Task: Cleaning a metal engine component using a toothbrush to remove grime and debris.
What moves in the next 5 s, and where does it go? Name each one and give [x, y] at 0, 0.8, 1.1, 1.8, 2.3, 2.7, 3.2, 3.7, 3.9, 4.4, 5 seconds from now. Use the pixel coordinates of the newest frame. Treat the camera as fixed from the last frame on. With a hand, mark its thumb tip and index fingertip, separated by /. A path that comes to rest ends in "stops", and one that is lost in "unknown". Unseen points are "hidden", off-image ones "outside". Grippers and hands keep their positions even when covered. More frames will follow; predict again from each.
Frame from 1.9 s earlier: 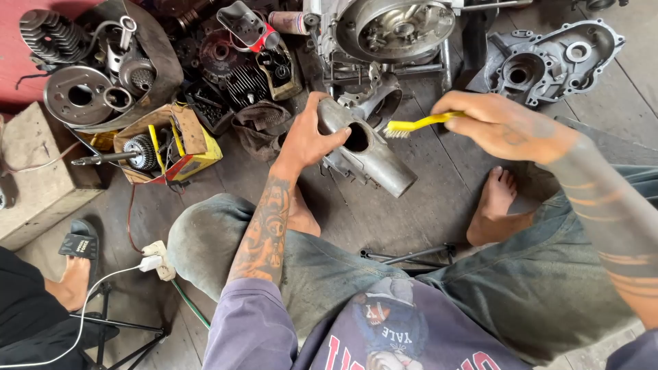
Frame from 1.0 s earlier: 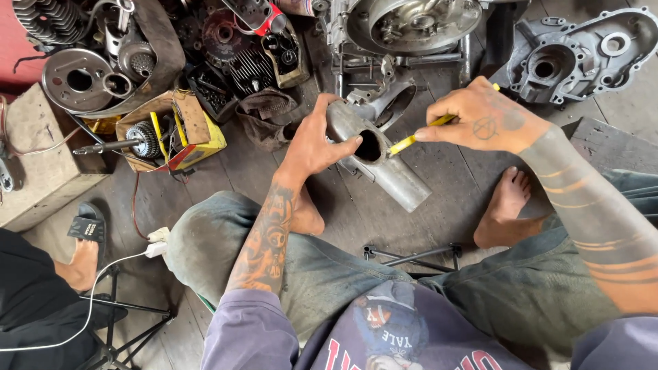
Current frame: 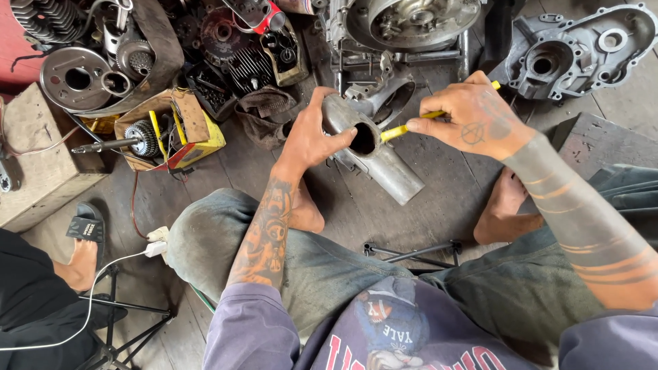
yellow toothbrush: [440, 112] [434, 113] [435, 113] [438, 122] [456, 96] [437, 122] [448, 139] [432, 166] [438, 157] [435, 162] [428, 161]
right hand: [408, 125]/[438, 130] [412, 126]/[429, 126] [416, 124]/[430, 126] [420, 139]/[435, 139] [431, 115]/[451, 116] [419, 137]/[429, 142] [431, 140]/[440, 152] [414, 153]/[421, 173] [423, 146]/[431, 166] [417, 152]/[434, 170] [411, 148]/[419, 168]

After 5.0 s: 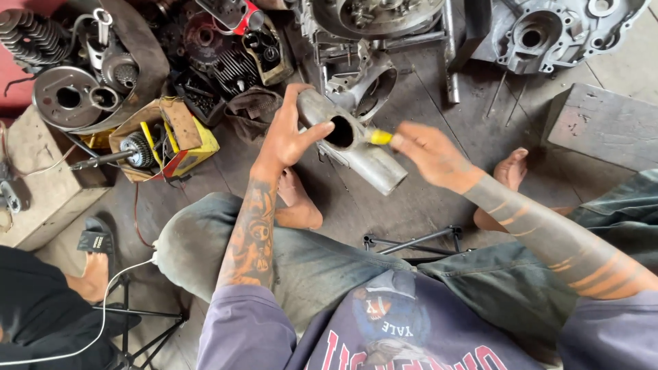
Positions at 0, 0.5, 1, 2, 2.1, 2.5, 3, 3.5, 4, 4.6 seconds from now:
yellow toothbrush: [408, 146] [407, 158] [381, 157] [423, 71] [403, 93] [401, 89] [379, 102] [380, 102] [391, 109] [395, 111]
right hand: [389, 135]/[400, 154] [397, 144]/[399, 163] [370, 139]/[372, 158] [396, 92]/[409, 89] [382, 112]/[391, 117] [382, 94]/[395, 111] [363, 102]/[356, 109] [355, 102]/[373, 122] [369, 107]/[384, 129] [374, 107]/[392, 129]

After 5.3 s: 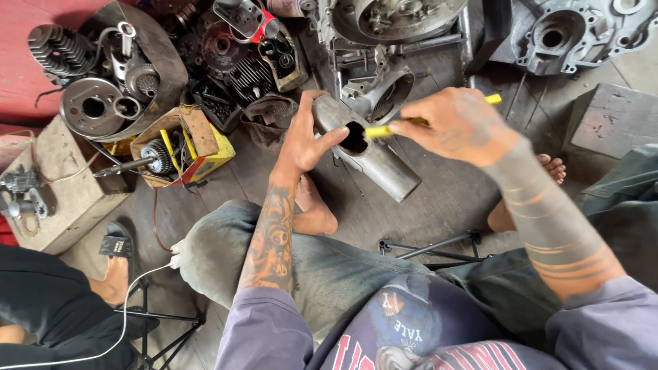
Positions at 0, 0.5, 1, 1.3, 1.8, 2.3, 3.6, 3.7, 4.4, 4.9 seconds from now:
yellow toothbrush: [432, 117] [444, 126] [436, 125] [428, 128] [419, 154] [394, 165] [398, 159] [410, 171] [404, 151] [414, 155]
right hand: [399, 123]/[437, 134] [407, 125]/[443, 142] [399, 121]/[439, 135] [392, 121]/[425, 140] [421, 146]/[389, 127] [389, 153]/[372, 133] [392, 147]/[373, 131] [416, 161]/[389, 138] [397, 149]/[387, 121] [407, 153]/[390, 134]

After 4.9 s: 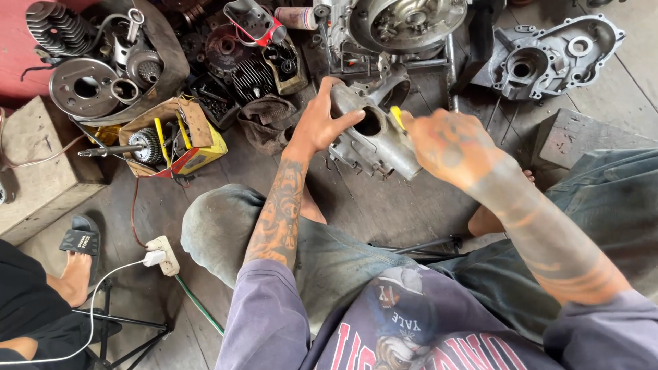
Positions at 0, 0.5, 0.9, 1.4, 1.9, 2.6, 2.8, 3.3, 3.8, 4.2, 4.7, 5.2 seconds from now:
yellow toothbrush: [425, 139] [450, 109] [418, 94] [418, 94] [425, 101] [420, 95] [424, 94] [425, 98] [427, 100] [422, 94] stops
left hand: [364, 112]/[343, 85] [363, 114]/[342, 86] [358, 114]/[338, 85] [352, 118]/[337, 84] [357, 111]/[338, 85] [358, 110]/[338, 83] [351, 116]/[337, 83] [352, 117]/[338, 83] [359, 112]/[340, 83] [353, 116]/[339, 82] stops
right hand: [417, 137]/[406, 118] [426, 110]/[421, 118] [393, 123]/[405, 119] [397, 116]/[397, 114] [395, 119]/[405, 125] [392, 110]/[402, 114] [401, 114]/[400, 113] [401, 118]/[401, 116] [400, 118]/[408, 120] [397, 114]/[398, 111] stops

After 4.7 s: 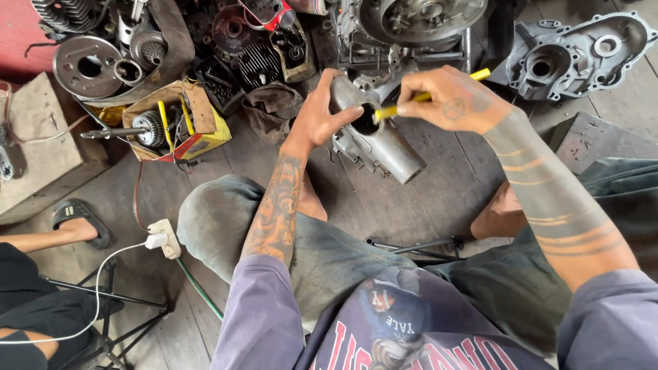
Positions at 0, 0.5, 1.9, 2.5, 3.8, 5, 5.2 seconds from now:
silver metal engine casing with oval hole: [375, 125] [374, 125] [376, 127] [377, 129] [377, 127] [380, 139] [378, 136]
yellow toothbrush: [432, 95] [433, 96] [436, 103] [433, 96] [443, 104] [441, 124] [445, 121]
left hand: [357, 114]/[343, 77] [355, 114]/[342, 77] [358, 115]/[343, 76] [358, 118]/[343, 80] [358, 116]/[343, 77] [358, 130]/[349, 87] [357, 126]/[347, 84]
right hand: [405, 113]/[409, 110] [404, 114]/[410, 113] [409, 121]/[409, 120] [407, 113]/[407, 111] [415, 122]/[415, 119] [416, 128]/[409, 124] [419, 134]/[418, 130]

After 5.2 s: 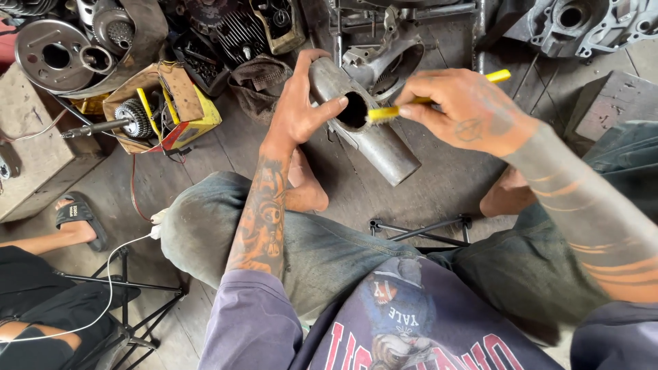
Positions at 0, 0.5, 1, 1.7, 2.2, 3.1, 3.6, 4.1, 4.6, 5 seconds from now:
yellow toothbrush: [438, 96] [435, 80] [435, 81] [432, 77] [430, 76] [435, 84] [432, 85] [430, 84] [432, 84] [451, 106]
right hand: [408, 113]/[407, 109] [406, 103]/[401, 99] [407, 104]/[403, 102] [402, 97]/[399, 96] [403, 96]/[400, 92] [406, 106]/[404, 104] [405, 108]/[404, 106] [404, 108]/[399, 104] [402, 104]/[400, 101] [429, 124]/[420, 121]

